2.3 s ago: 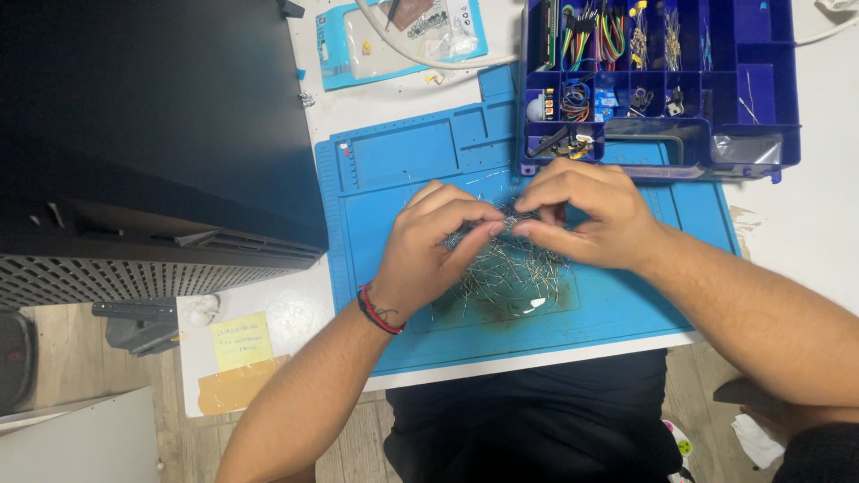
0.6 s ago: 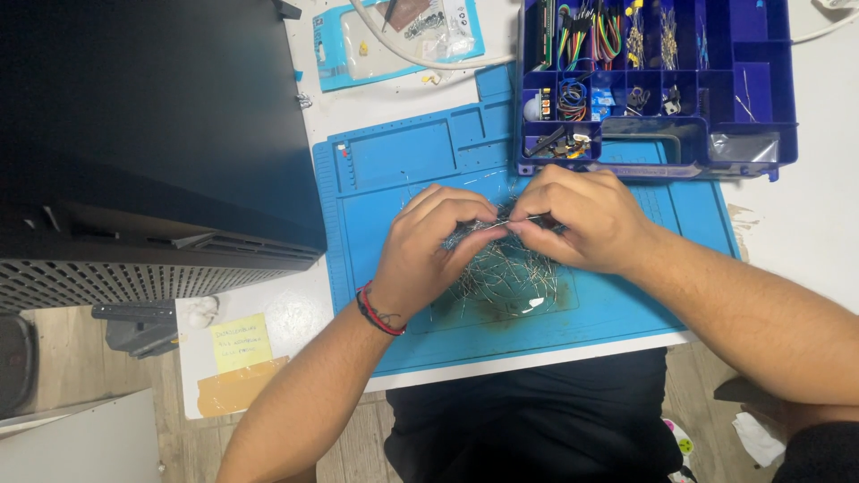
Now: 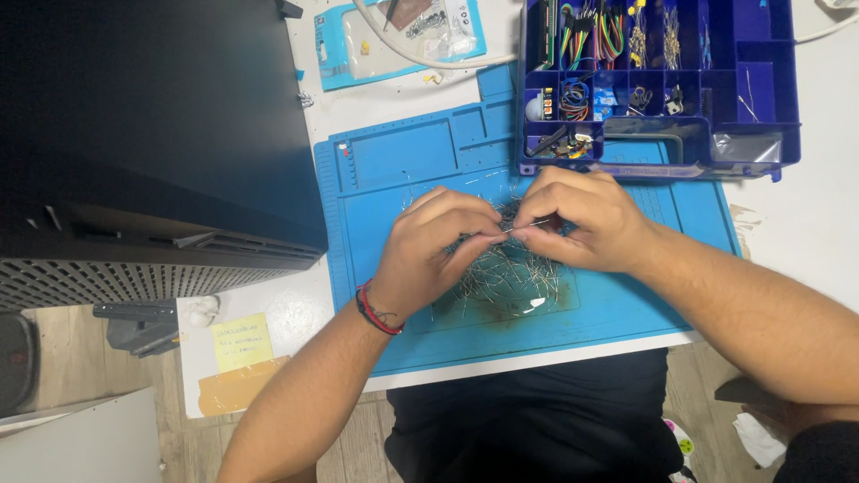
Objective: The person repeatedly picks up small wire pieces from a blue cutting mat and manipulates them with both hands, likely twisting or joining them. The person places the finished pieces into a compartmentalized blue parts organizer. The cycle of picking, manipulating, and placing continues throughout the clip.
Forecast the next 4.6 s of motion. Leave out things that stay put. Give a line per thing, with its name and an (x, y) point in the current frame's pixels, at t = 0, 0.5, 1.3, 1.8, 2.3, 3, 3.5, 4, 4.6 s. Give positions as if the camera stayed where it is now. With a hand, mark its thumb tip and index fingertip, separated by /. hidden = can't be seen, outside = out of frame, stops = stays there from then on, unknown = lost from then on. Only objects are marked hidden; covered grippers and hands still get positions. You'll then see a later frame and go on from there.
small resistor with wire leads: (509, 232) (509, 233) (507, 232) (508, 225) (509, 225) (506, 224) (500, 216) (673, 27) hidden
left hand: (503, 235)/(504, 233) (503, 233)/(504, 231) (503, 230)/(511, 226) (502, 228)/(510, 226) (504, 229)/(512, 228) (501, 228)/(509, 225) (493, 218)/(503, 213) (485, 215)/(483, 206) (484, 212)/(482, 199)
right hand: (514, 227)/(515, 228) (511, 227)/(513, 230) (509, 223)/(511, 226) (512, 219)/(514, 219) (512, 216)/(514, 219) (507, 219)/(509, 215) (510, 210)/(515, 208) (683, 37)/(697, 15) (741, 8)/(748, 8)

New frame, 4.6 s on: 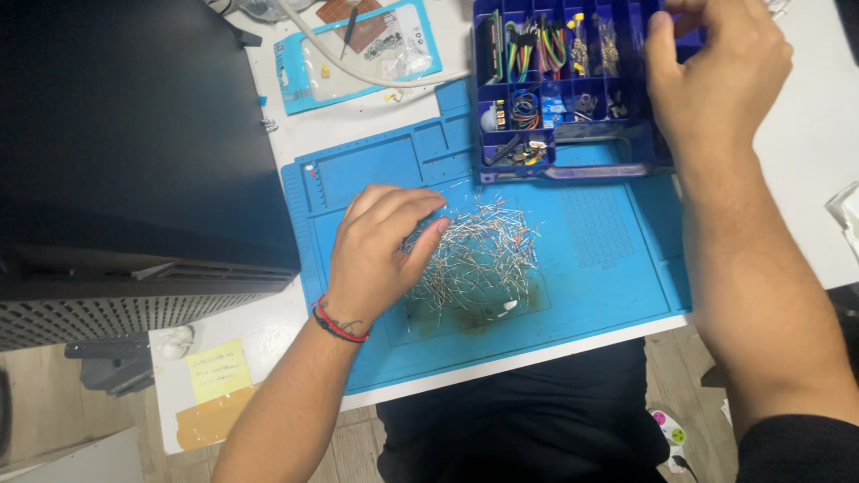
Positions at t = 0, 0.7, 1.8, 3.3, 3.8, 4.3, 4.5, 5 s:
left hand: (446, 220)/(443, 207) (386, 209)/(371, 218) (430, 222)/(426, 225) (465, 240)/(470, 236) (465, 237)/(470, 235) (456, 232)/(469, 229) (454, 230)/(465, 226) (456, 226)/(458, 225)
right hand: (666, 16)/(671, 16) (509, 195)/(513, 187) (488, 223)/(485, 210) (480, 231)/(486, 229) (479, 234)/(482, 231) (479, 225)/(481, 228) (483, 219)/(485, 222) (486, 231)/(488, 218)

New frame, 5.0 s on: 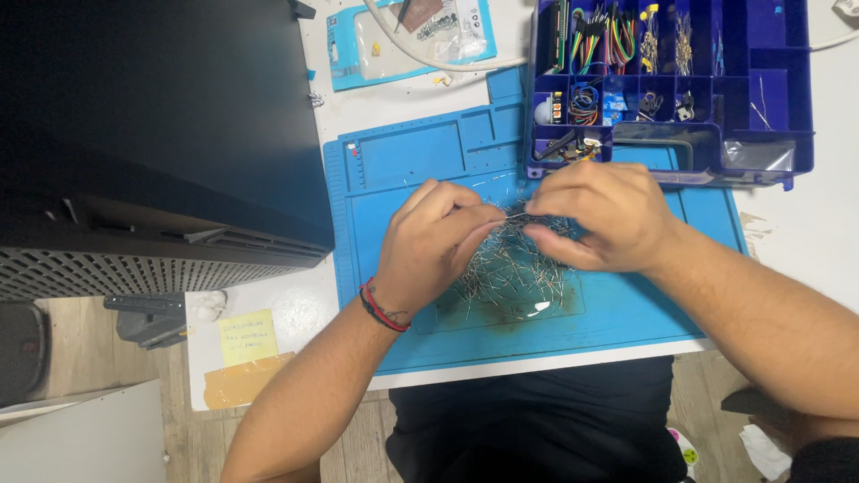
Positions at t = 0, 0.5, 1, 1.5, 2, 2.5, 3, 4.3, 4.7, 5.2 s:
left hand: (496, 217)/(499, 216) (505, 223)/(505, 204) (495, 216)/(506, 210) (505, 222)/(509, 209) (502, 223)/(511, 219) (500, 221)/(506, 217) (504, 222)/(508, 218) (508, 229)/(511, 231) (507, 226)/(513, 225) (502, 220)/(510, 219)
right hand: (527, 225)/(531, 211) (520, 212)/(524, 214) (515, 216)/(515, 208) (519, 210)/(518, 212) (522, 208)/(521, 216) (514, 219)/(516, 220) (517, 218)/(516, 221) (515, 225)/(525, 234) (520, 214)/(521, 221) (520, 209)/(524, 212)

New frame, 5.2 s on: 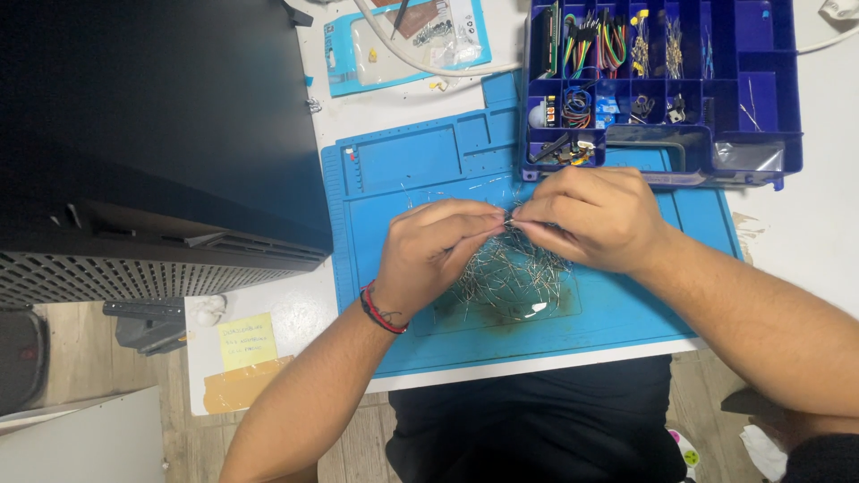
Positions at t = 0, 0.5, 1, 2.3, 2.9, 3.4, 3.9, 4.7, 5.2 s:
small resistor with wire leads: (509, 220) (676, 38) hidden hidden hidden hidden hidden hidden hidden
small resistor with wire leads: hidden hidden hidden hidden hidden (475, 213) (492, 219) (508, 222) (511, 218)
left hand: (499, 223)/(507, 222) (497, 224)/(491, 207) (494, 223)/(486, 201) (416, 219)/(404, 231) (423, 217)/(414, 226) (467, 210)/(469, 214) (483, 214)/(487, 221) (506, 240)/(511, 213) (496, 225)/(506, 210)
right hand: (517, 212)/(521, 216) (684, 54)/(705, 69) (715, 32)/(766, 16) (526, 249)/(569, 254) (522, 279)/(559, 264) (524, 294)/(559, 272) (503, 259)/(511, 225) (508, 220)/(506, 225) (516, 217)/(518, 221)

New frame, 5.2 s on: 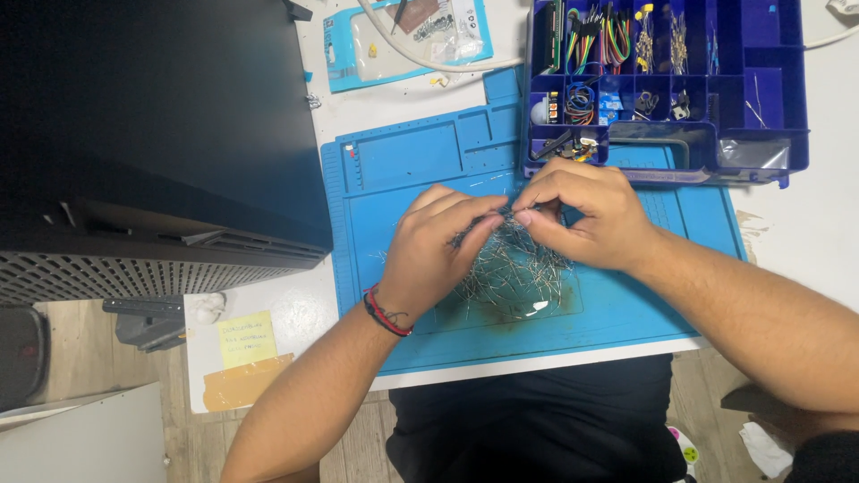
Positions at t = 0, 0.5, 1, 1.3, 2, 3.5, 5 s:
left hand: (496, 217)/(507, 203) (496, 224)/(504, 202) (505, 221)/(510, 218) (495, 212)/(500, 208) (499, 217)/(502, 211) (496, 212)/(495, 211) (495, 223)/(500, 221)

